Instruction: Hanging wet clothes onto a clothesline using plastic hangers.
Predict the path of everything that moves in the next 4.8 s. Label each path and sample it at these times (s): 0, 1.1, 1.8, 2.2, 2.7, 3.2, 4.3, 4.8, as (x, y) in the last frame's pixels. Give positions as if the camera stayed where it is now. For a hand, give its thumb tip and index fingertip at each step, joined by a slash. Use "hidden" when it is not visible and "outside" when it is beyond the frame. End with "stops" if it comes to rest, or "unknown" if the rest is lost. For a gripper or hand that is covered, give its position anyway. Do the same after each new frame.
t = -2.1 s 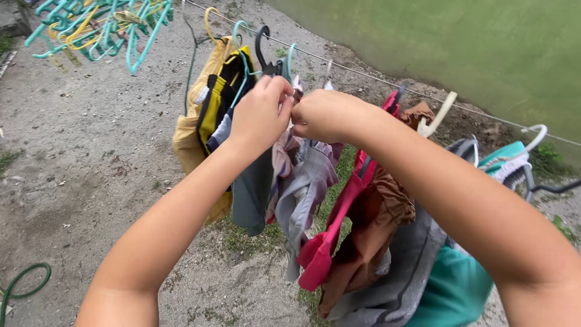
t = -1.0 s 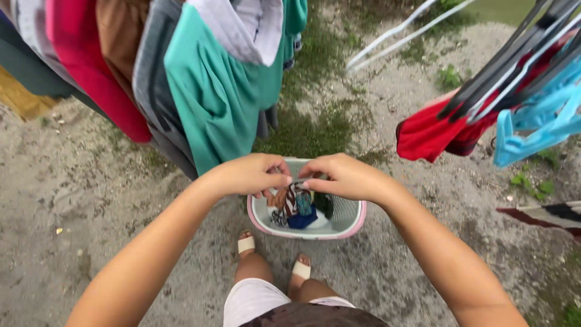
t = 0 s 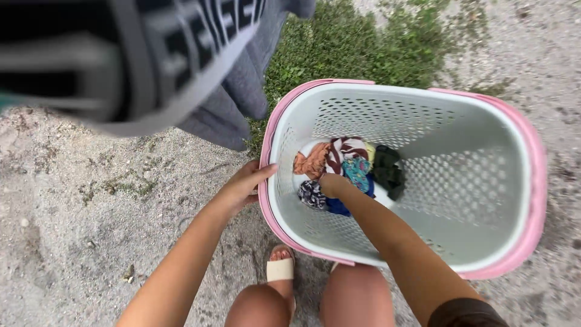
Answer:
orange underwear: (310, 163) (330, 154) (580, 278) outside outside hidden outside hidden
left hand: (275, 166)/(269, 163) (306, 190)/(299, 171) outside unknown
right hand: (326, 190)/(322, 187) (364, 153)/(357, 149) outside unknown

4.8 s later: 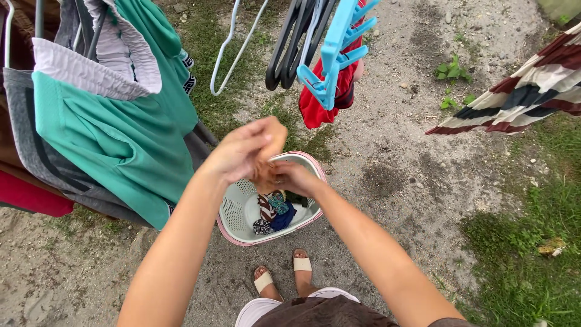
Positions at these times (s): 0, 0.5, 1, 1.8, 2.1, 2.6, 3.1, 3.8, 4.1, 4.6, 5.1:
orange underwear: (269, 154) (291, 135) (318, 143) (307, 162) (308, 144) (334, 134) (345, 118) (331, 107) (343, 121) (319, 121) (315, 97)
light blue plastic clip hanger: (338, 50) (338, 50) (338, 50) (338, 50) (338, 50) (338, 50) (338, 50) outside outside (378, 9) (375, 38)
left hand: (266, 133)/(275, 120) (275, 164)/(281, 153) (276, 143)/(278, 125) (312, 128)/(318, 129) (326, 123)/(327, 114) (344, 103)/(340, 91) (347, 74)/(341, 61) (330, 54)/(340, 42) (340, 41)/(354, 29) (332, 30)/(338, 33) (274, 113)/(276, 113)
right hand: (280, 167)/(271, 167) (279, 124)/(273, 111) (282, 136)/(274, 132) (344, 153)/(331, 163) (341, 126)/(321, 135) (363, 101)/(358, 93) (374, 43)/(373, 28) outside (372, 5)/(387, 1) (358, 36)/(371, 6) (355, 62)/(372, 33)

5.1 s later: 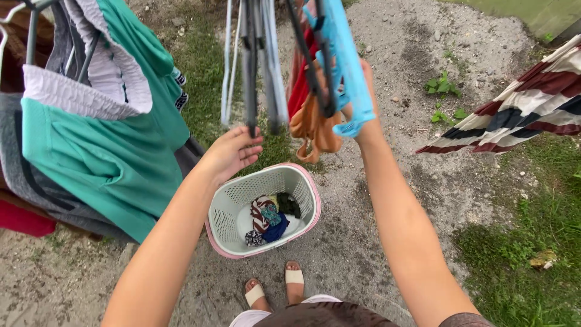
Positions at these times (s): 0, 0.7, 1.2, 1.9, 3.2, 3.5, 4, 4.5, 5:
brown and white striped towel: (261, 212) (261, 212) (261, 212) (253, 220) (262, 177) (275, 190) (275, 201) (323, 177) (347, 135)
light blue plastic clip hanger: (343, 64) hidden hidden hidden (243, 41) stops
left hand: (251, 132)/(254, 132) (199, 235)/(201, 235) (213, 225)/(212, 227) (211, 221)/(213, 228) (221, 207)/(225, 198) (225, 195)/(231, 192) (252, 180)/(257, 182) (321, 156)/(318, 154) (369, 94)/(351, 90)
right hand: (329, 83)/(346, 55) (279, 225)/(283, 225) (267, 232)/(261, 230) (248, 237)/(248, 236) (272, 154)/(259, 143) (323, 153)/(320, 145) (366, 181)/(354, 174) (386, 128)/(382, 134) (363, 56)/(369, 74)

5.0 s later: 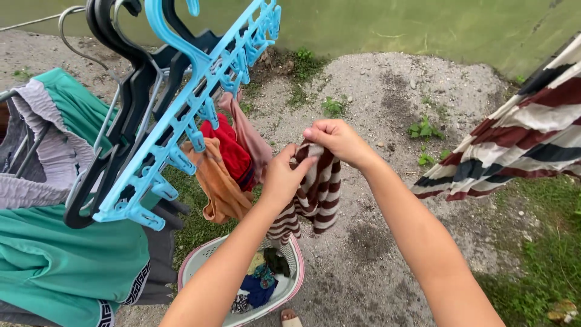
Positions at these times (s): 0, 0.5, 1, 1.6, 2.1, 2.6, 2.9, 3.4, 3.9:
brown and white striped towel: (313, 193) (293, 168) (274, 176) (280, 157) (278, 157) (280, 154) (275, 162) (264, 174) (268, 170)
light blue plastic clip hanger: (195, 104) (195, 104) (205, 99) (200, 106) (189, 107) (193, 112) (188, 106) (160, 105) (160, 105)
left hand: (316, 162)/(304, 159) (284, 123)/(289, 128) (267, 105)/(272, 111) (260, 99)/(264, 99) (257, 102)/(260, 93) (255, 94)/(260, 83) (250, 91)/(255, 82) (256, 122)/(227, 106) (276, 193)/(264, 179)
right hand: (306, 133)/(315, 146) (282, 111)/(284, 115) (264, 52)/(265, 49) (254, 57)/(253, 46) (258, 67)/(248, 68) (262, 69)/(254, 68) (263, 86)/(253, 71) (271, 161)/(258, 146) (275, 144)/(270, 142)

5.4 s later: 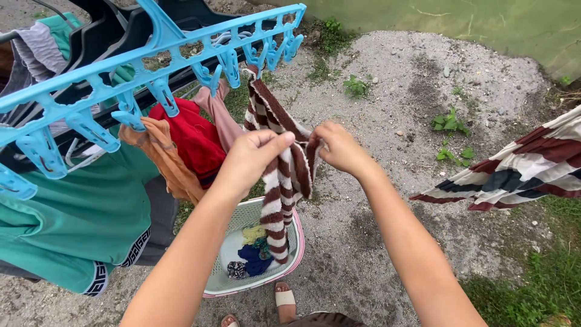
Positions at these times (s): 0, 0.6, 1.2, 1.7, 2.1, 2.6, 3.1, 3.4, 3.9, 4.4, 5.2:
brown and white striped towel: (283, 168) (260, 147) (243, 157) (232, 159) (224, 151) (240, 150) (237, 151) (219, 143) (152, 113) stops
dark green underwear: (275, 237) (275, 237) (275, 237) (275, 237) (275, 237) (275, 237) (275, 237) (275, 237) (275, 237) (275, 237) (260, 236)
light blue plastic clip hanger: (159, 68) (159, 68) (114, 78) (99, 100) (95, 98) (125, 97) (118, 98) (108, 91) (24, 112) stops
left hand: (290, 140)/(280, 156) (250, 123)/(250, 120) (223, 107)/(228, 101) (211, 105)/(216, 102) (189, 101)/(190, 92) (197, 90)/(196, 77) (193, 87)/(192, 78) (206, 128)/(203, 113) (204, 185)/(211, 178) (173, 257)/(180, 254) (195, 252)/(196, 254)
right hand: (321, 151)/(314, 142) (284, 118)/(281, 121) (231, 70)/(227, 56) (198, 51)/(194, 71) (187, 48)/(180, 66) (199, 39)/(196, 58) (192, 69)/(195, 57) (184, 83)/(189, 57) (186, 112)/(181, 68) (250, 229)/(246, 225) (256, 236)/(259, 229)

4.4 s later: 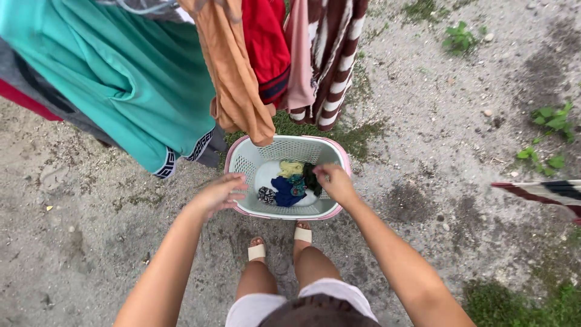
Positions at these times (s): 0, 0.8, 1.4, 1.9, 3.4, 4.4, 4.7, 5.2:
dark green underwear: (311, 179) (301, 178) (294, 175) (287, 169) (312, 171) (307, 183) (295, 194) (250, 175)
left hand: (242, 178)/(246, 176) (243, 173)/(243, 174) (243, 176)/(243, 175) (276, 178)/(276, 157) (253, 178)/(252, 169) (296, 181)/(290, 146) (287, 164)/(290, 148) (246, 139)/(239, 139)
right hand: (319, 176)/(316, 171) (297, 177)/(301, 171) (297, 166)/(299, 168) (302, 158)/(297, 156) (371, 184)/(377, 179) (303, 165)/(292, 147) (293, 151)/(279, 137) (248, 132)/(199, 102)

